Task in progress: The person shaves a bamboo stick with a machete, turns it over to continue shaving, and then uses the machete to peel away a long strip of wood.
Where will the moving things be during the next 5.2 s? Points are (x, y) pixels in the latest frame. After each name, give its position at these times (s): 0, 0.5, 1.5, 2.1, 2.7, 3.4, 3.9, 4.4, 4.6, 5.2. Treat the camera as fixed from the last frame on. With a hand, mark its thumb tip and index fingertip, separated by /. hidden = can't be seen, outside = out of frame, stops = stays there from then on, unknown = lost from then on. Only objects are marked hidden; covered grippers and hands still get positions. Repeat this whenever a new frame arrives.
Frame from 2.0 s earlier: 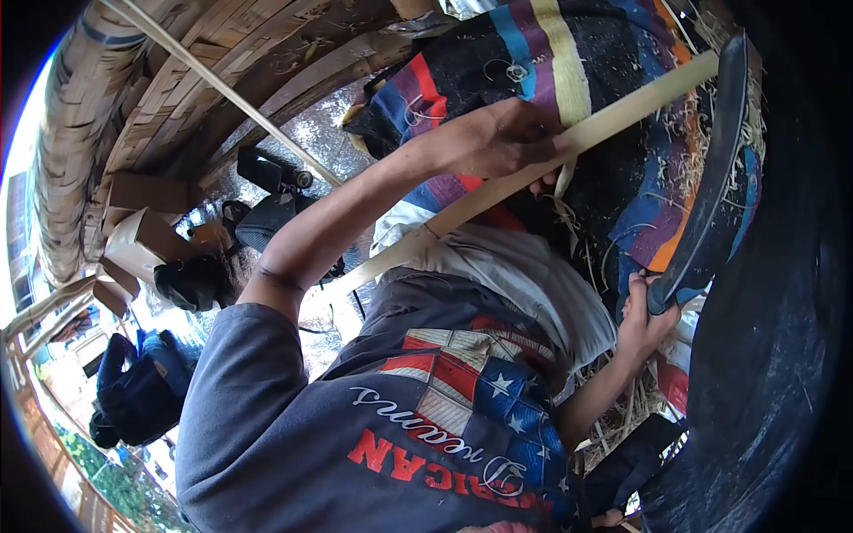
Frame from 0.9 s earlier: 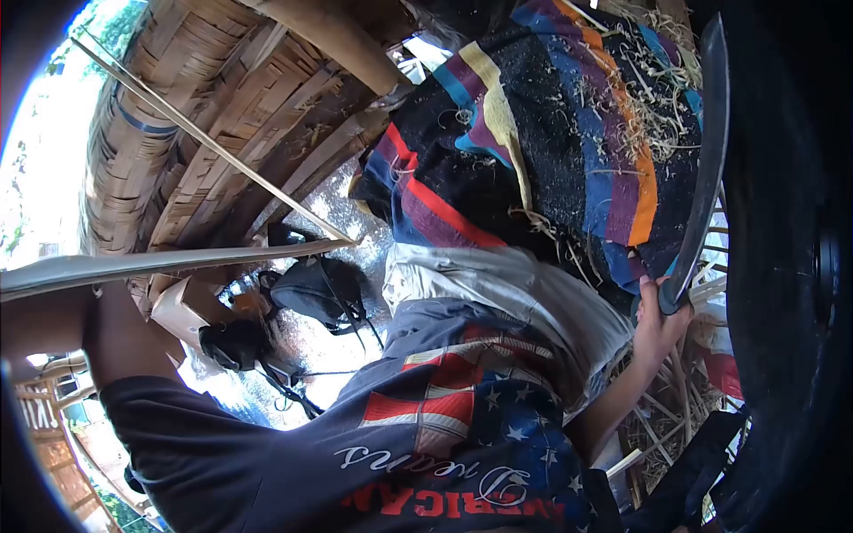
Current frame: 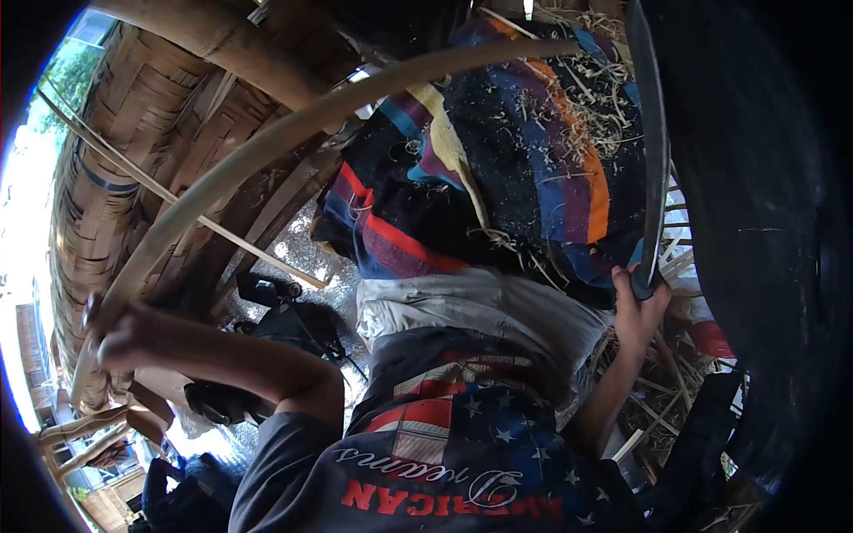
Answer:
flat bamboo stick: (233, 169) (388, 208) (464, 177) (460, 165) (464, 166) (452, 158) (476, 155) (468, 156) (474, 164) (477, 156)
machete: (656, 160) (650, 155) (538, 182) (439, 186) (464, 183) (620, 38) (421, 224) (430, 195) (556, 119) (420, 193)
left hand: (94, 330)/(96, 320) (252, 294)/(262, 279) (372, 314)/(363, 327) (461, 197)/(465, 203) (450, 223)/(445, 256) (433, 231)/(439, 259) (450, 225)/(461, 246) (448, 216)/(454, 238) (449, 240)/(452, 259) (447, 219)/(456, 243)
right hand: (619, 270)/(625, 275) (613, 268)/(618, 279) (580, 282)/(591, 287) (543, 227)/(548, 202) (555, 238)/(564, 220) (672, 118)/(687, 113) (535, 228)/(533, 212) (537, 212)/(536, 192) (617, 137)/(622, 129) (534, 217)/(538, 201)

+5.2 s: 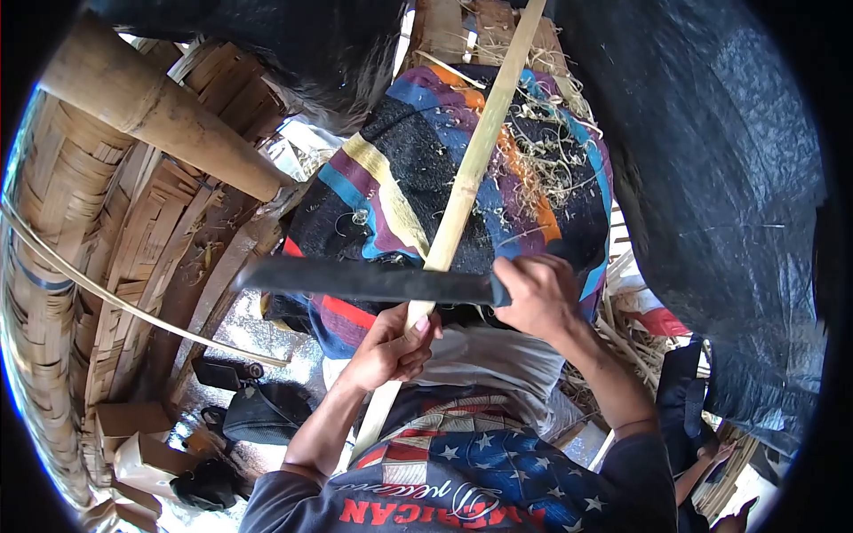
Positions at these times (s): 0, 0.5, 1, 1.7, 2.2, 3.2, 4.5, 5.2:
flat bamboo stick: (445, 244) (422, 240) (422, 257) (422, 256) (435, 244) (428, 206) (376, 219) (357, 247)
machete: (386, 282) (555, 101) (420, 224) (581, 91) (388, 276) (527, 104) (574, 81) (579, 122)
left hand: (427, 316)/(435, 334) (407, 318)/(417, 334) (409, 328)/(416, 337) (407, 327)/(415, 343) (422, 316)/(427, 330) (389, 349)/(390, 368) (327, 438)/(340, 454) (315, 337)/(368, 354)
right hand: (502, 289)/(506, 276) (591, 181)/(600, 168) (535, 229)/(543, 212) (616, 144)/(621, 136) (501, 278)/(501, 262) (581, 178)/(589, 170) (582, 192)/(592, 205) (581, 250)/(590, 260)

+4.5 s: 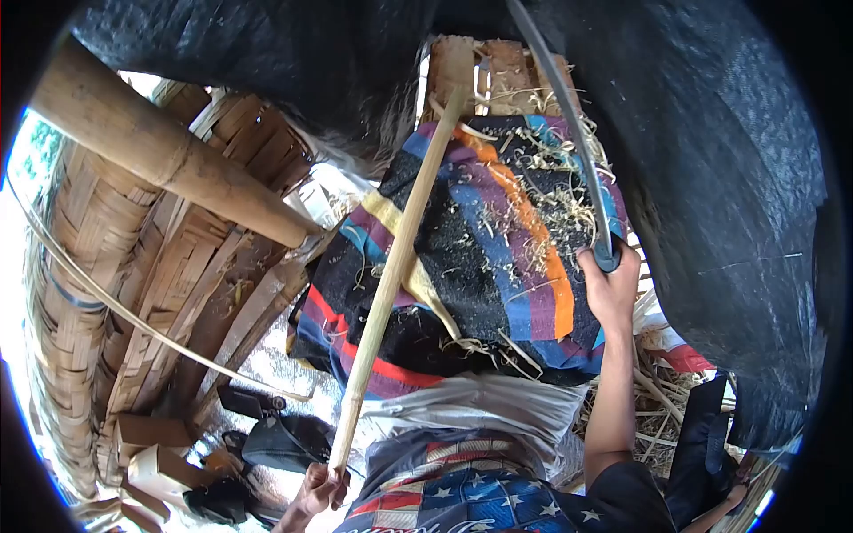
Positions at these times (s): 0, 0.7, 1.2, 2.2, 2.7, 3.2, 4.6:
flat bamboo stick: (393, 273) (367, 307) (374, 374) (575, 432) (536, 481) (512, 519) outside
machete: (576, 133) (582, 176) (655, 239) (702, 517) (708, 519) (718, 519) (753, 475)
left hand: (336, 471)/(348, 486) (326, 384)/(377, 400) (360, 272)/(411, 316) (612, 529)/(624, 512) outside/(596, 519) (446, 491)/(486, 466) outside
right hand: (586, 249)/(596, 261) (585, 307)/(594, 316) (604, 367)/(607, 376) (654, 529)/(650, 526) outside/(665, 532) outside outside

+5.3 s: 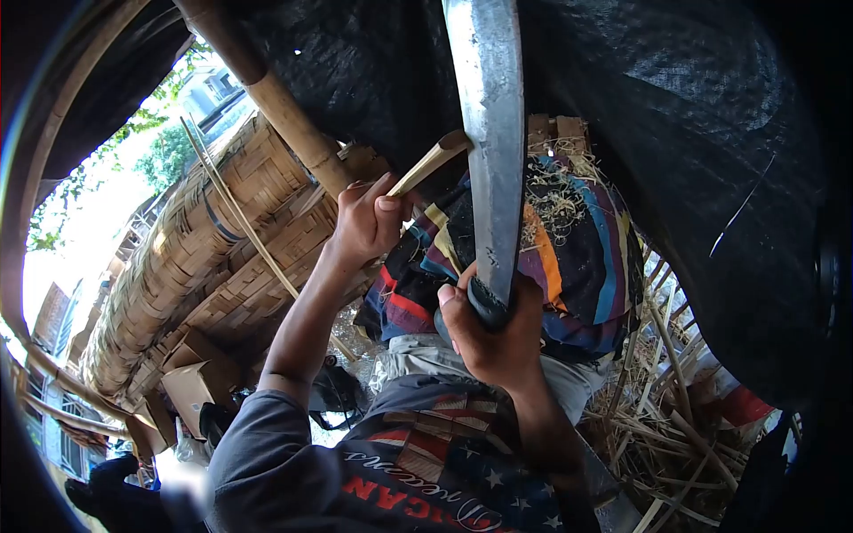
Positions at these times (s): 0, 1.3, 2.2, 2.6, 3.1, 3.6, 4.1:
flat bamboo stick: (411, 179) (388, 191) (384, 203) (365, 209) (383, 205) (405, 204) (467, 226)
machete: (494, 160) (443, 153) (416, 166) (411, 162) (411, 159) (447, 151) (627, 200)
left hand: (391, 186)/(411, 199) (391, 206)/(408, 203) (393, 203)/(414, 203) (368, 226)/(362, 210) (396, 202)/(415, 213) (394, 207)/(416, 213) (455, 220)/(463, 212)
right hand: (445, 287)/(458, 298) (437, 295)/(463, 292) (443, 297)/(465, 294) (438, 304)/(461, 291) (434, 311)/(458, 264) (456, 295)/(478, 300) (479, 292)/(496, 307)

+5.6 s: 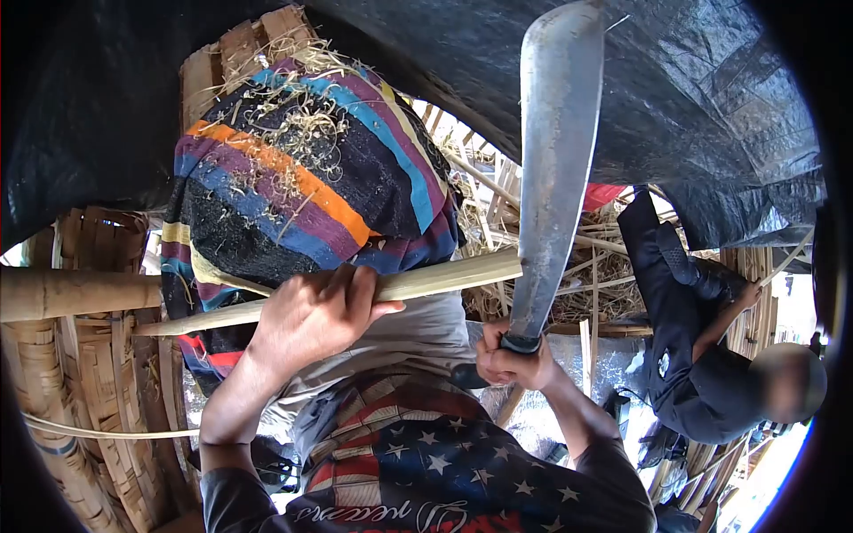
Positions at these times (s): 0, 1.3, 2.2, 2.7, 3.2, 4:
flat bamboo stick: (367, 290) (353, 276) (327, 279) (328, 287) (336, 280) (348, 316)
machete: (553, 200) (525, 264) (530, 221) (519, 218) (519, 233) (580, 252)
left hand: (395, 308)/(351, 288) (700, 159)/(705, 122) (699, 181)/(699, 148) (676, 178)/(675, 145) (685, 196)/(685, 163) (414, 308)/(397, 281)
right hand: (485, 362)/(509, 358) (476, 349)/(499, 346) (470, 346)/(500, 348) (471, 350)/(495, 350) (470, 348)/(495, 350) (529, 349)/(533, 357)

